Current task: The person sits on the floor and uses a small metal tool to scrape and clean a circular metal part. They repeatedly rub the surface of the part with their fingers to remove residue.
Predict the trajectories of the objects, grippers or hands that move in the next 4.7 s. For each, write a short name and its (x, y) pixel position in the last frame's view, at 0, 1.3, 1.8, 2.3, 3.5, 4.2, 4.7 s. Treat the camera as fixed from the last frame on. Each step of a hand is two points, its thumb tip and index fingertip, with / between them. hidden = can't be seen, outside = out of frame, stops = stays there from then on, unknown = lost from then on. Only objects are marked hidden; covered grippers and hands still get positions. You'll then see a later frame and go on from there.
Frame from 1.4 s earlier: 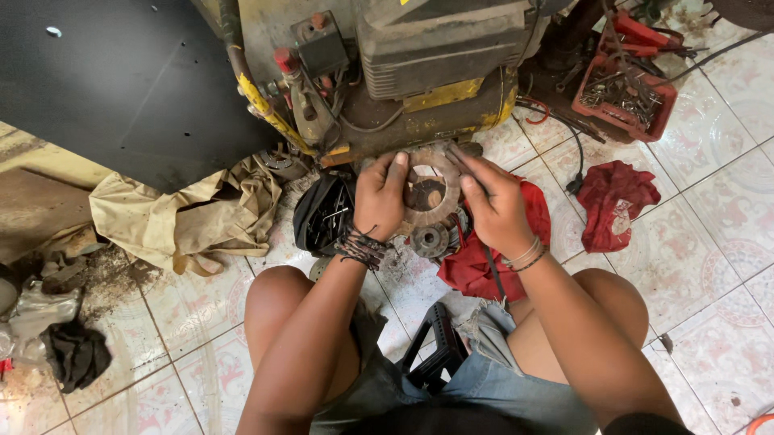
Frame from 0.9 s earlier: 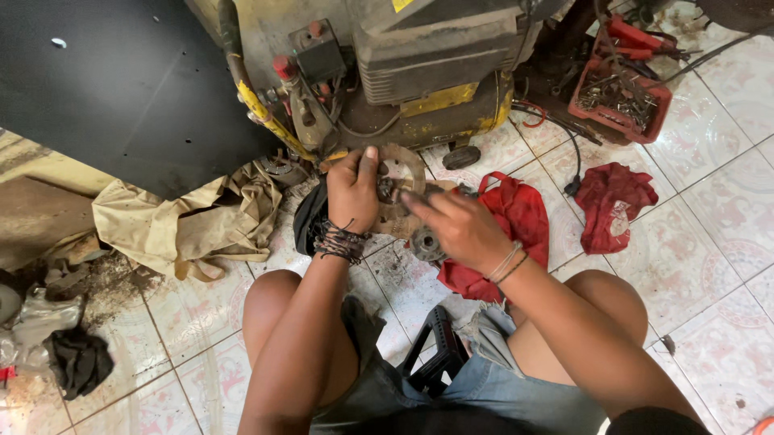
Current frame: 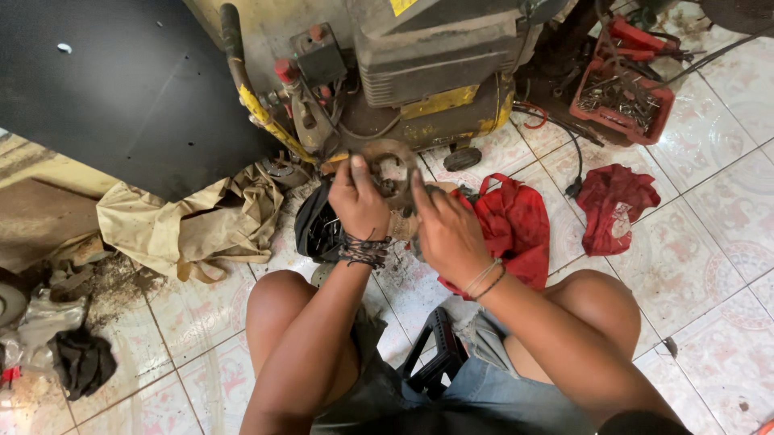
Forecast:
small flat metal file: (412, 175) (412, 190) (422, 170) (408, 192) (411, 168) (404, 186) (410, 169)
left hand: (354, 160)/(371, 169) (345, 166)/(372, 174) (361, 167)/(384, 179) (346, 167)/(371, 178) (370, 161)/(381, 178) (336, 158)/(361, 174) (356, 162)/(373, 182)
right hand: (424, 211)/(415, 174) (416, 249)/(414, 185) (415, 233)/(426, 163) (416, 249)/(412, 186) (419, 227)/(413, 160) (413, 248)/(404, 186) (416, 227)/(411, 166)

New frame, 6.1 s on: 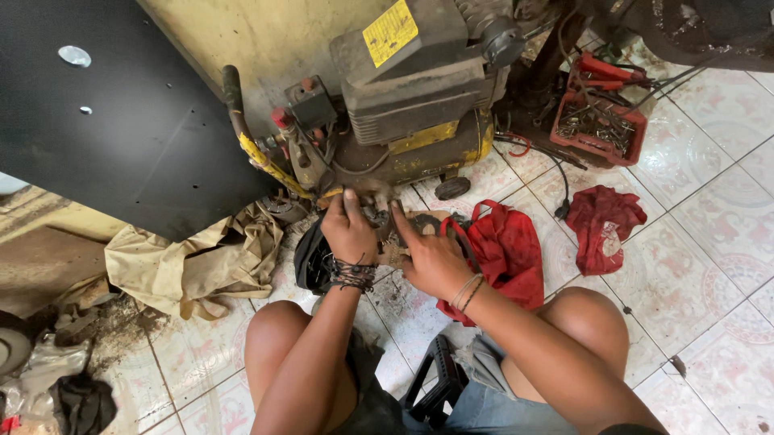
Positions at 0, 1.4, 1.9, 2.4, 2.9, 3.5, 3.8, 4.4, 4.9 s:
rusty metal ring plate: (374, 217) (384, 220) (391, 222) (394, 222) (382, 222) (391, 222) (392, 222) (395, 224) (382, 222)
small flat metal file: (393, 211) (399, 203) (401, 201) (407, 205) hidden hidden hidden hidden hidden
left hand: (339, 193)/(359, 211) (361, 192)/(371, 209) (371, 193)/(382, 209) (365, 193)/(381, 212) (356, 192)/(367, 205) (367, 191)/(379, 206) (367, 192)/(379, 210) (373, 196)/(384, 212) (354, 193)/(369, 209)
right hand: (405, 263)/(394, 209) (410, 259)/(398, 201) (417, 254)/(397, 199) (417, 270)/(407, 202) (388, 282)/(397, 204) (384, 255)/(399, 188) (386, 244)/(406, 185) (392, 231)/(402, 184) (393, 251)/(398, 201)

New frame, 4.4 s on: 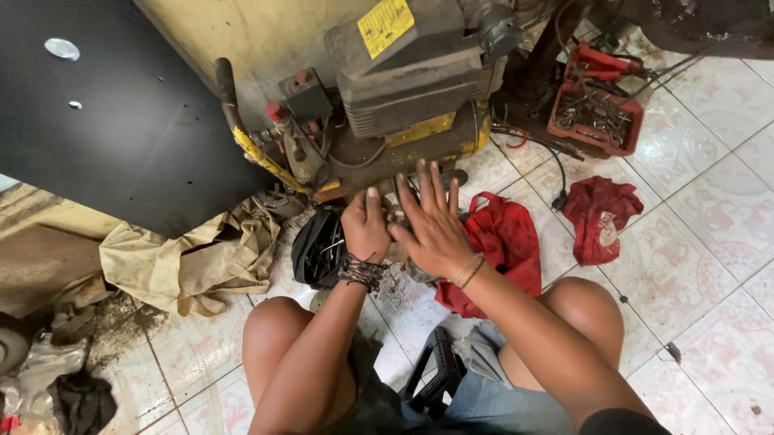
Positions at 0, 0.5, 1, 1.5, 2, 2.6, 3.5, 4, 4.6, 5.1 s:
rusty metal ring plate: (392, 217) (378, 216) (391, 218) (370, 214) (380, 212) (379, 211) (379, 210) (368, 208) (380, 209) (378, 209)
left hand: (369, 190)/(381, 206) (350, 187)/(365, 203) (365, 191)/(381, 205) (338, 192)/(358, 202) (341, 191)/(366, 201) (342, 192)/(365, 199) (342, 193)/(364, 199) (334, 194)/(360, 201) (343, 190)/(364, 201) (351, 188)/(364, 196)
right hand: (389, 225)/(398, 177) (390, 245)/(395, 194) (394, 217)/(402, 173) (380, 253)/(390, 203) (393, 219)/(401, 178) (391, 220)/(403, 178) (389, 222)/(402, 182) (380, 247)/(393, 200) (391, 223)/(404, 178) (388, 236)/(395, 188)

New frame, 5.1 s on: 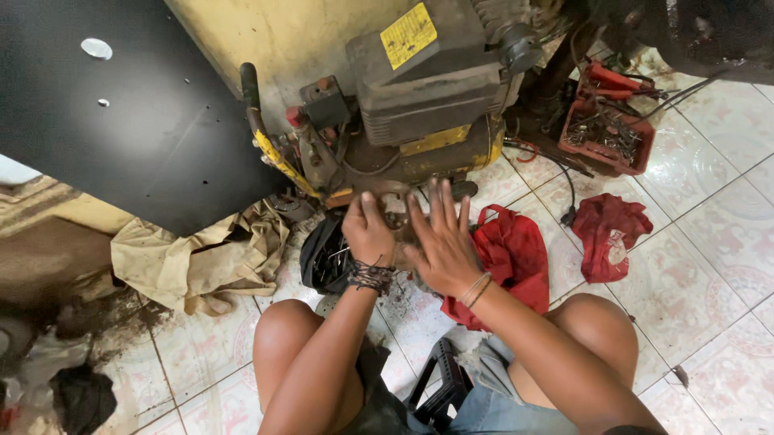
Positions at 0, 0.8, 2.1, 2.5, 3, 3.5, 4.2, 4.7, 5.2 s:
left hand: (365, 195)/(377, 204) (373, 188)/(385, 202) (371, 196)/(383, 206) (361, 195)/(378, 206) (375, 198)/(390, 208) (357, 195)/(377, 205) (358, 198)/(382, 208) (359, 196)/(381, 207) (378, 193)/(392, 212)
right hand: (400, 244)/(409, 197) (401, 236)/(408, 187) (401, 245)/(412, 194) (394, 265)/(404, 210) (400, 237)/(410, 186) (391, 267)/(399, 213) (402, 245)/(415, 199) stops

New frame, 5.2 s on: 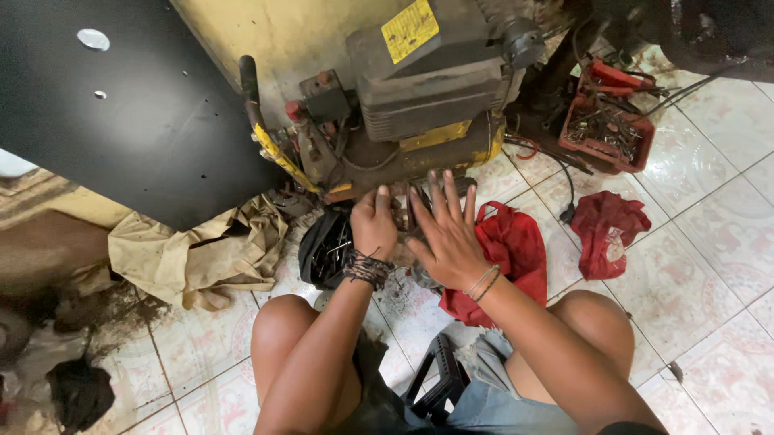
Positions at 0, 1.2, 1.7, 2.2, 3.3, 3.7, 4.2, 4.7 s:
rusty metal ring plate: (403, 219) (413, 216) (416, 219) (412, 197) (404, 211) (410, 221) (394, 208) (408, 219)
small flat metal file: hidden (424, 186) (446, 197) (443, 196) (425, 199) (420, 185) (414, 201) (417, 184)
left hand: (378, 186)/(392, 205) (396, 194)/(408, 205) (398, 181)/(412, 202) (381, 191)/(396, 213) (379, 190)/(401, 214) (387, 196)/(407, 218) (359, 189)/(387, 210) (387, 191)/(402, 217)
right hand: (403, 238)/(409, 190) (419, 207)/(422, 176) (438, 205)/(438, 179) (427, 213)/(443, 174) (409, 235)/(415, 188) (416, 217)/(421, 171) (410, 240)/(410, 192) (415, 214)/(417, 169)

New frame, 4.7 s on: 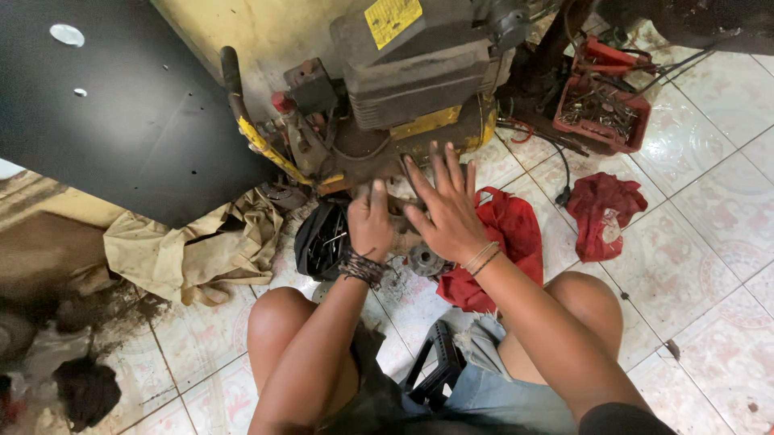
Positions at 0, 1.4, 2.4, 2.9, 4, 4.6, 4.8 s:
rusty metal ring plate: (399, 210) (385, 198) (387, 200) (399, 211) (385, 198) (387, 197) (400, 211)
left hand: (376, 183)/(393, 208) (355, 180)/(384, 206) (364, 178)/(388, 208) (378, 183)/(397, 211) (360, 182)/(383, 206) (361, 177)/(381, 203) (379, 182)/(398, 209)
right hand: (405, 205)/(405, 160) (397, 228)/(399, 181) (401, 224)/(401, 179) (404, 207)/(409, 159) (402, 228)/(402, 181) (401, 219)/(401, 172) (405, 206)/(408, 162)

